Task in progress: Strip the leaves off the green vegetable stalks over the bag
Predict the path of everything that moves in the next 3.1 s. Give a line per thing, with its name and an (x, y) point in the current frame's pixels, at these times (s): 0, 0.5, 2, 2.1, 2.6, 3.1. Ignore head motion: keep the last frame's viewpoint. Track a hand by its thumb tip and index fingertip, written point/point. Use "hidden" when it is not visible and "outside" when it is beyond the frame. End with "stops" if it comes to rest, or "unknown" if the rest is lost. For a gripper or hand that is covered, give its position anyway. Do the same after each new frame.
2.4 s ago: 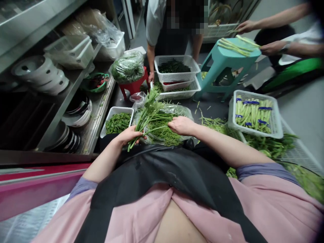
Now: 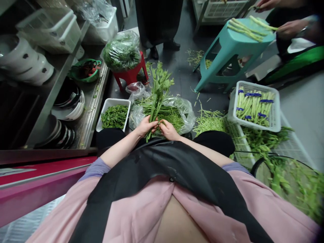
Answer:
bunch of leafy green stalks: (156, 105) (160, 101) (149, 109) (152, 109) (153, 107) (159, 110)
handful of green leaves: hidden (183, 108) (196, 122) (196, 127) (197, 119) (196, 109)
left hand: (161, 122)/(156, 120) (157, 122)/(153, 121) (151, 122)/(148, 122) (151, 124)/(148, 124) (151, 127)/(148, 125) (154, 130)/(152, 127)
right hand: (158, 124)/(157, 126) (182, 110)/(179, 108) (190, 127)/(188, 125) (194, 129)/(189, 127) (192, 125)/(191, 124) (188, 113)/(187, 111)

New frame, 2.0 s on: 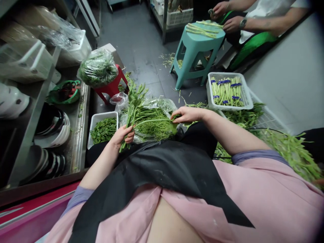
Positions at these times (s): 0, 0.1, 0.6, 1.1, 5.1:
bunch of leafy green stalks: (131, 116) (134, 116) (134, 114) (139, 116) hidden
handful of green leaves: (177, 118) (177, 122) (177, 115) (172, 107) (185, 113)
left hand: (134, 128)/(133, 129) (135, 131)/(133, 131) (135, 133)/(134, 132) (139, 135)/(138, 133) unknown
right hand: (173, 124)/(171, 123) (175, 125)/(172, 124) (173, 122)/(173, 121) (166, 112)/(166, 110) (179, 114)/(176, 113)

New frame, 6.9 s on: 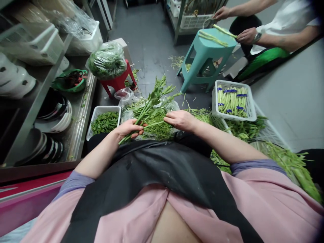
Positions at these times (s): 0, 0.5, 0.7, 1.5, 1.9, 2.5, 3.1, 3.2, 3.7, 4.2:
bunch of leafy green stalks: (146, 110) (147, 113) (148, 112) (147, 112) (144, 111) (148, 111) (157, 106) (154, 104) (152, 113) (136, 104)
handful of green leaves: (170, 120) (171, 123) (192, 115) (169, 123) (184, 111) (156, 130) (189, 106) (172, 101) (90, 125) hidden
left hand: (145, 129)/(146, 127) (148, 129)/(149, 127) (148, 130)/(149, 127) (150, 126)/(148, 125) (148, 125)/(145, 125) (154, 125)/(149, 125) (148, 124)/(148, 123) (147, 124)/(148, 122) (146, 127)/(147, 124) (138, 115)/(137, 118)
right hand: (167, 121)/(164, 123) (166, 124)/(165, 123) (193, 103)/(188, 105) (167, 127)/(163, 123) (176, 109)/(175, 109) (152, 132)/(151, 131) (191, 95)/(192, 94) (173, 93)/(175, 91) (93, 106)/(96, 111) (177, 95)/(176, 94)

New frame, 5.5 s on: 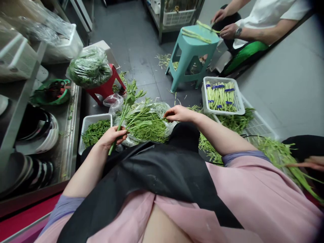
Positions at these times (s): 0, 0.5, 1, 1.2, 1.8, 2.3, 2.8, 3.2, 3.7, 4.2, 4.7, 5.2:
bunch of leafy green stalks: (125, 115) (130, 115) (133, 111) (127, 113) (124, 115) (127, 116) (129, 114) (132, 115) (139, 113) (141, 116) (132, 111) (133, 111)
handful of green leaves: hidden hidden hidden hidden hidden (156, 129) (176, 102) (175, 106) (174, 111) (173, 115) (168, 118) (177, 120)
left hand: (129, 132)/(124, 134) (134, 134)/(128, 138) (135, 132)/(130, 131) (129, 131)/(125, 130) (132, 130)/(126, 131) (136, 131)/(129, 131) (138, 130)/(130, 130) (140, 129)/(133, 130) (146, 128)/(140, 129) (140, 131)/(135, 131) (132, 135)/(134, 136) (135, 133)/(133, 134)
right hand: (167, 120)/(163, 120) (178, 101)/(173, 102) (160, 128)/(163, 129) (163, 126)/(164, 127) (163, 115)/(162, 112) (154, 130)/(152, 131) (169, 103)/(166, 104) (143, 133)/(142, 132) (147, 127)/(148, 131) (172, 114)/(169, 110) (166, 116)/(158, 111) (178, 104)/(178, 109)

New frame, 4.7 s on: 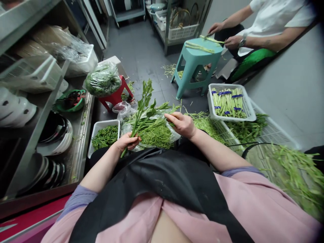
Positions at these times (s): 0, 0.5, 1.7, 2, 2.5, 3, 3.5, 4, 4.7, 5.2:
bunch of leafy green stalks: (139, 117) (139, 117) (151, 113) (155, 117) (151, 113) (143, 113) (148, 120) (141, 122) (148, 121) (149, 120)
handful of green leaves: (172, 123) (182, 125) (177, 124) (173, 140) (172, 133) (178, 120) (180, 116) (173, 120) (177, 116) hidden
left hand: (138, 139)/(139, 140) (141, 137)/(139, 138) (147, 135)/(144, 136) (149, 136)/(147, 136) (148, 133)/(146, 135) (141, 131)/(145, 133) (140, 136)/(146, 141) (139, 140)/(142, 140) (142, 141)/(146, 144) (147, 139)/(150, 142)
right hand: (170, 121)/(163, 116) (182, 110)/(182, 114) (174, 114)/(177, 117) (159, 138)/(161, 136) (166, 120)/(171, 122) (172, 122)/(172, 121) (167, 122)/(159, 120) (170, 122)/(170, 123) (163, 131)/(158, 129) (163, 133)/(161, 133)

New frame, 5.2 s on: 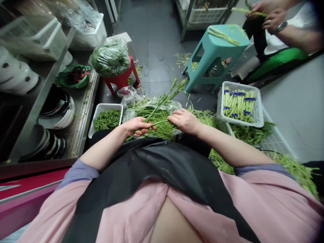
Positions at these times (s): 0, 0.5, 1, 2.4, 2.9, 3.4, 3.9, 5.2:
bunch of leafy green stalks: (157, 107) (164, 108) (161, 109) (157, 104) (158, 102) (161, 101) (164, 97) (162, 107)
handful of green leaves: hidden hidden hidden (180, 115) (197, 105) (178, 116) (186, 102) (195, 113)
left hand: (153, 127)/(155, 130) (155, 129)/(156, 128) (157, 129)/(153, 129) (149, 121)/(146, 126) (148, 119)/(147, 120) (151, 118)/(149, 121) (153, 116)/(150, 121) (145, 120)/(146, 116)
right hand: (169, 123)/(167, 123) (162, 123)/(161, 124) (160, 132)/(159, 129) (180, 115)/(177, 114) (192, 103)/(189, 101) (174, 119)/(172, 116) (173, 111)/(168, 108) (191, 111)/(187, 107)

